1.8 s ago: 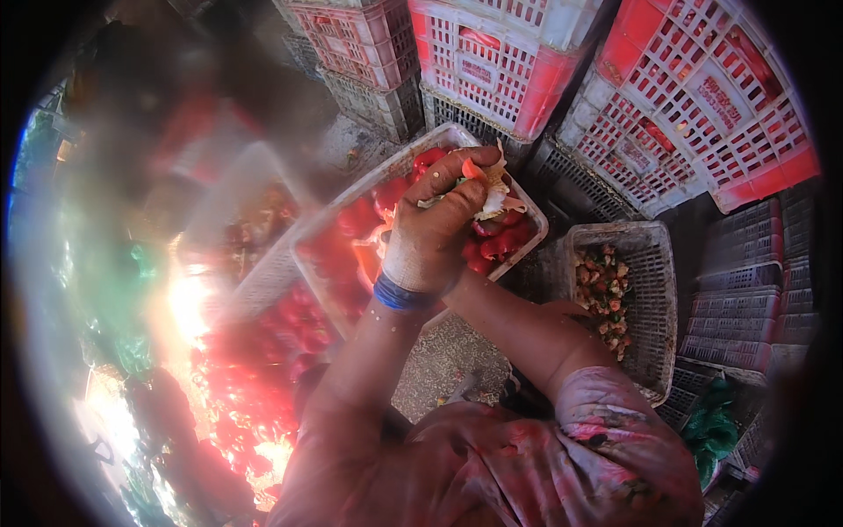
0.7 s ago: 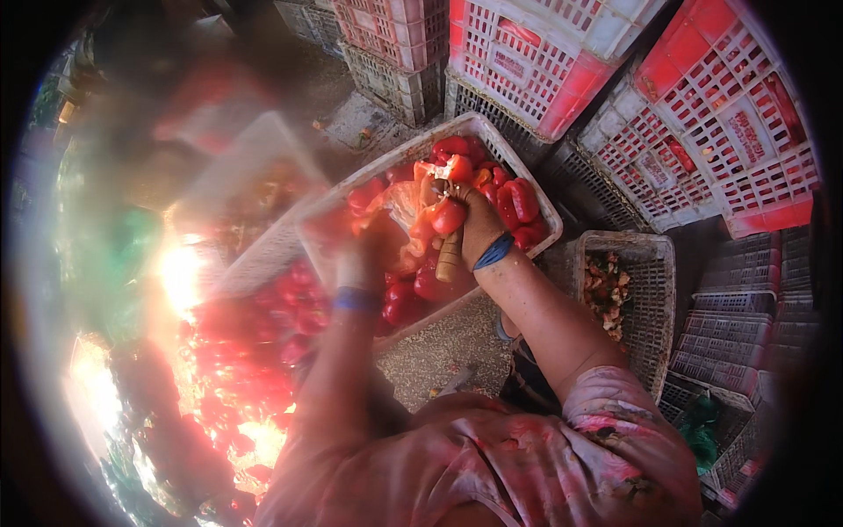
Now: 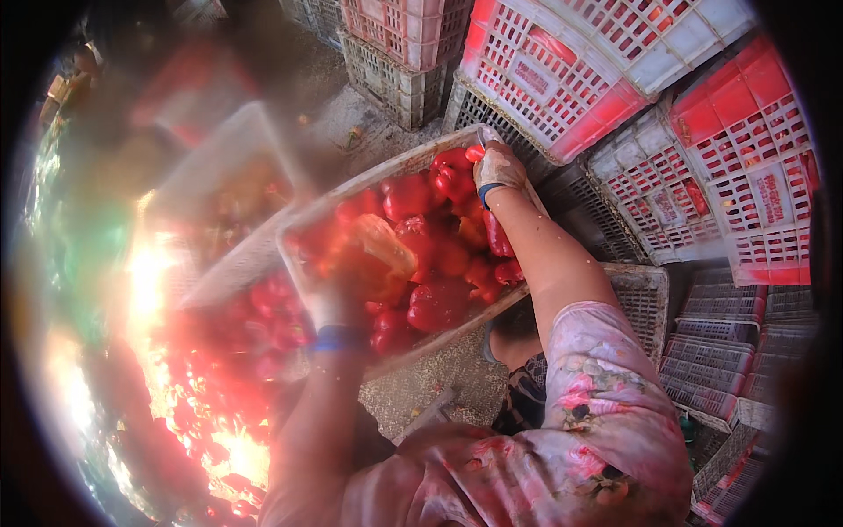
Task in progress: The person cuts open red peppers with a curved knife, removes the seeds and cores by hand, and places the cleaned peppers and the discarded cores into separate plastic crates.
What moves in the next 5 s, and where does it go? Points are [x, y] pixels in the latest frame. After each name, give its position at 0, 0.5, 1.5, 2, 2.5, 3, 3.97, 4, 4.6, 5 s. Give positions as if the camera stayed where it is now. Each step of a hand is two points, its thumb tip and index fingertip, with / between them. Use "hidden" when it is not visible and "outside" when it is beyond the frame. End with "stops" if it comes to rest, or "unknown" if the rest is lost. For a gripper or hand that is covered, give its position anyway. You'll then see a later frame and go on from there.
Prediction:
curved knife with wooden handle: [487, 136] [483, 165] [533, 212] [475, 283] [496, 251] [417, 283] [367, 271] [367, 269] [365, 298] [374, 266]
orange-red bell pepper: [373, 257] [372, 199] [322, 247] [322, 247] [322, 247] [322, 247] hidden hidden hidden hidden
red bell pepper: hidden hidden [278, 336] [292, 324] [294, 338] [267, 321] [319, 276] [321, 273] [320, 264] [319, 275]
left hand: [340, 263]/[342, 254] [389, 213]/[358, 188] [275, 342]/[264, 331] [293, 323]/[284, 317] [298, 344]/[295, 335] [256, 331]/[256, 314] [344, 285]/[310, 252] [348, 280]/[313, 248] [276, 253]/[300, 239] [278, 256]/[306, 239]
right hand: [478, 162]/[492, 154] [474, 184]/[489, 169] [507, 165]/[513, 168] [451, 248]/[457, 251] [488, 215]/[468, 213] [402, 268]/[402, 277] [373, 295]/[368, 261] [375, 295]/[370, 265] [358, 321]/[355, 294] [327, 293]/[337, 253]

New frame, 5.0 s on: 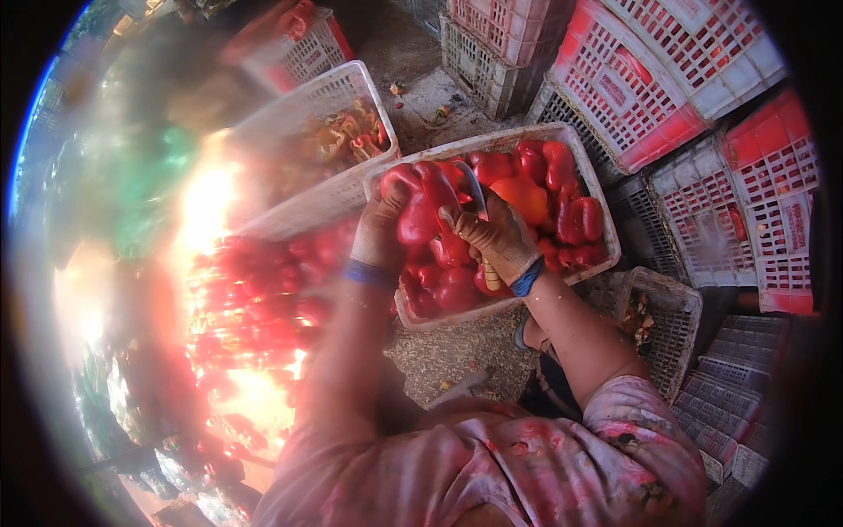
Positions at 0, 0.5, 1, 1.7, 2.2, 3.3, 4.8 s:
curved knife with wooden handle: [478, 204] [480, 219] [499, 263] [456, 219] [464, 245] [511, 224] [432, 161]
red bell pepper: [424, 204] [438, 224] [435, 214] [432, 229] [432, 216] [469, 229] [311, 182]
pale pepper core: hidden hidden [468, 228] [461, 250] [456, 266] hidden hidden
left hand: [392, 178]/[417, 172] [416, 198]/[439, 197] [393, 189]/[415, 191] [426, 193]/[431, 190] [426, 180]/[429, 177] [450, 195]/[485, 199] [289, 167]/[294, 162]
right hand: [438, 215]/[443, 191] [445, 229]/[449, 232] [496, 207]/[479, 229] [431, 250]/[440, 222] [449, 265]/[450, 241] [508, 243]/[509, 210] [439, 173]/[434, 152]

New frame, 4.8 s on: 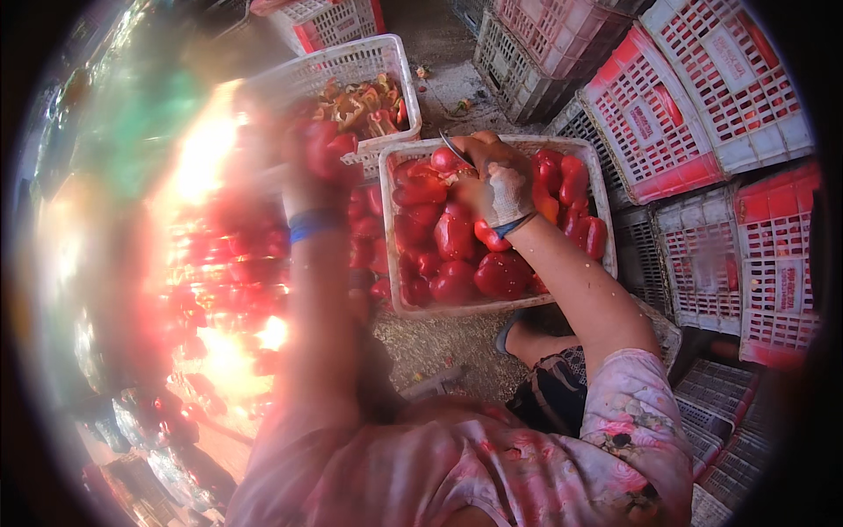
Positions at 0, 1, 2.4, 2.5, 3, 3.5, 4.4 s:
curved knife with wooden handle: [457, 152] [418, 156] [521, 236] [522, 226] [565, 219] [565, 240] [482, 215]
red bell pepper: [325, 149] [321, 160] [444, 234] stops
red bell pepper: hidden hidden [294, 281] [294, 281] [294, 281] [302, 282] [383, 182]
left hand: [312, 126]/[316, 123] [278, 142]/[303, 135] [421, 208]/[387, 204] [425, 209]/[388, 186] [425, 205]/[420, 179] [299, 278]/[296, 284] [386, 228]/[378, 165]
right hand: [462, 165]/[461, 143] [407, 174]/[403, 163] [510, 207]/[503, 202] [512, 202]/[502, 199] [581, 170]/[565, 164] [573, 192]/[547, 182] [462, 207]/[466, 187]

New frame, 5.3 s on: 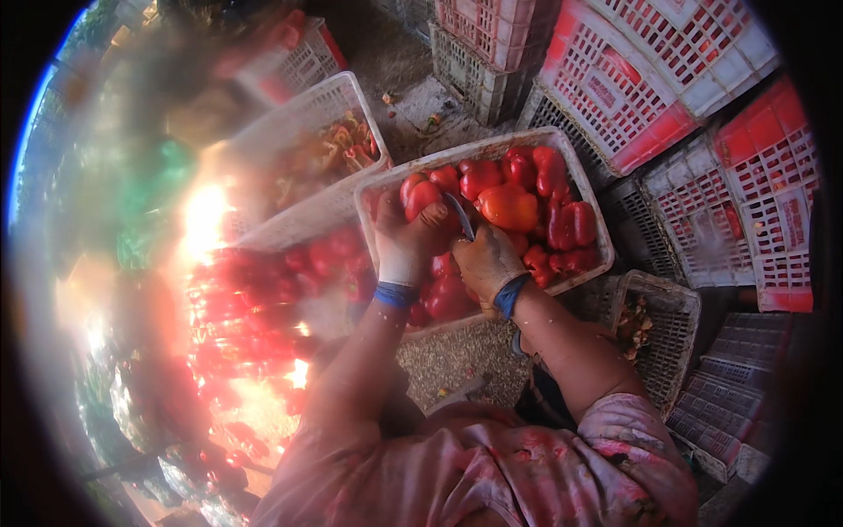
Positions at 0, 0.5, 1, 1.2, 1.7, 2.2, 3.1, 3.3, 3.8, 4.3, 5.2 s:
curved knife with wooden handle: [462, 220] [466, 225] [456, 238] [465, 231] [486, 218] [484, 260] [530, 184] [481, 172] [350, 80] [325, 134] [397, 64]
red bell pepper: [427, 204] [422, 195] [422, 194] [412, 195] [447, 211] [447, 213] [457, 194] [441, 198] [376, 188] [369, 166] [325, 132]
pale pepper core with stem: hidden hidden hidden hidden hidden hidden hidden [425, 229] [344, 215] [333, 185] [314, 161]
left hand: [444, 206]/[415, 185] [427, 195]/[403, 184] [413, 185]/[411, 184] [377, 185]/[397, 175] [421, 199]/[450, 189] [437, 205]/[454, 184] [441, 214]/[442, 210] [415, 209]/[420, 206] [350, 191]/[352, 180] [336, 155]/[348, 149] [315, 154]/[313, 140]
right hand: [452, 243]/[453, 222] [460, 246]/[461, 218] [445, 251]/[440, 223] [445, 245]/[449, 207] [457, 228]/[452, 233] [472, 222]/[467, 233] [501, 198]/[513, 169] [493, 177]/[476, 144] [368, 108]/[335, 72] [337, 140]/[295, 99] [368, 90]/[372, 63]

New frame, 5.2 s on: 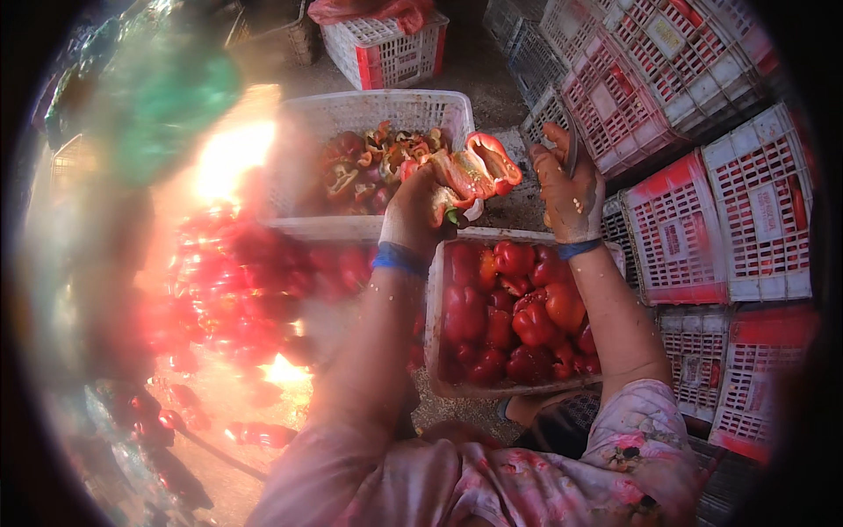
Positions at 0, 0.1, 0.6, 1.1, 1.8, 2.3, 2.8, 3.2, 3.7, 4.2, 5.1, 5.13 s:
curved knife with wooden handle: [570, 155] [556, 219] [568, 328] [584, 314] [605, 346] [592, 310] [601, 355] [664, 395] [583, 366] [566, 361] [551, 343] [555, 341]
red bell pepper: [464, 174] [479, 190] [537, 299] [539, 297] [500, 313] stops
red bell pepper with green stem: hidden hidden hidden hidden hidden hidden hidden [399, 351] [381, 314] [402, 301] [530, 316] [537, 321]
pale pepper core with stem: [448, 206] [461, 217] [516, 268] [558, 311] [613, 300] [562, 310] [587, 321] hidden hidden hidden hidden hidden
left hand: [452, 198]/[456, 181] [469, 215]/[470, 190] [532, 319]/[532, 313] [547, 340]/[556, 327] [501, 340]/[511, 316] [579, 335]/[564, 293] [545, 333]/[550, 318] [547, 296]/[545, 279] [384, 320]/[372, 299] [409, 306]/[402, 281] [534, 338]/[535, 298] [535, 342]/[541, 302]
right hand: [530, 161]/[545, 135] [523, 221]/[540, 184] [553, 327]/[559, 310] [577, 315]/[558, 314] [629, 317]/[619, 307] [581, 311]/[573, 313] [613, 330]/[593, 345] [654, 393]/[657, 388] [578, 346]/[575, 339] [556, 359]/[557, 334] [533, 344]/[529, 321] [538, 341]/[531, 319]

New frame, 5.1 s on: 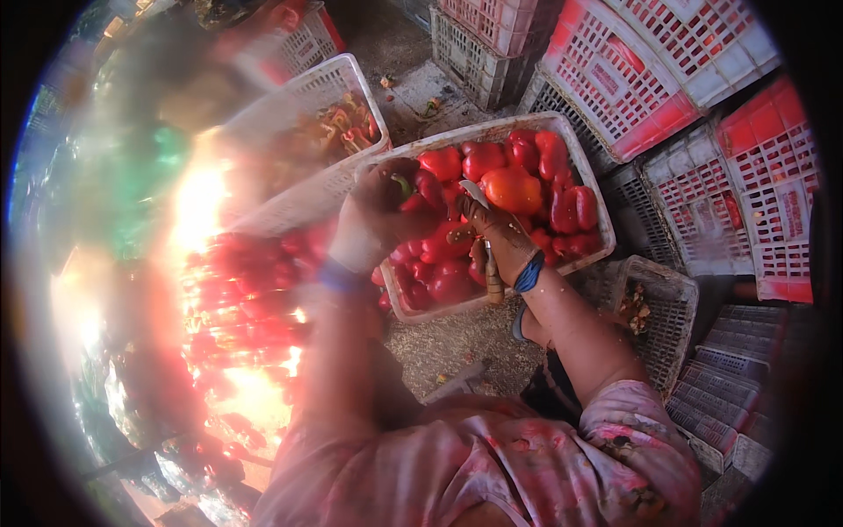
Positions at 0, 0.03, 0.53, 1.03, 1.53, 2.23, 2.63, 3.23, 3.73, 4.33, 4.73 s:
curved knife with wooden handle: [483, 224] [484, 218] [492, 197] [506, 235] [407, 164] [454, 188] [485, 198] [542, 215] [537, 217] [682, 306] [677, 286]
red bell pepper with green stem: [412, 194] [428, 198] [459, 199] [463, 210] [314, 192] [424, 185] [460, 207] [369, 166] [407, 184] stops
left hand: [432, 215]/[420, 177] [441, 221]/[431, 179] [456, 209]/[450, 186] [405, 192]/[430, 182] [291, 174]/[303, 158] [406, 182]/[398, 162] [455, 202]/[456, 187] [382, 174]/[362, 169] [398, 169]/[366, 157] [290, 252]/[295, 262] [325, 268]/[313, 276]
right hand: [454, 228]/[454, 212] [455, 222]/[452, 208] [471, 211]/[463, 204] [511, 169]/[485, 181] [401, 184]/[415, 155] [434, 195]/[441, 187] [467, 205]/[461, 192] [539, 169]/[518, 169] [535, 181]/[514, 183] [669, 304]/[673, 296] [680, 296]/[685, 284]

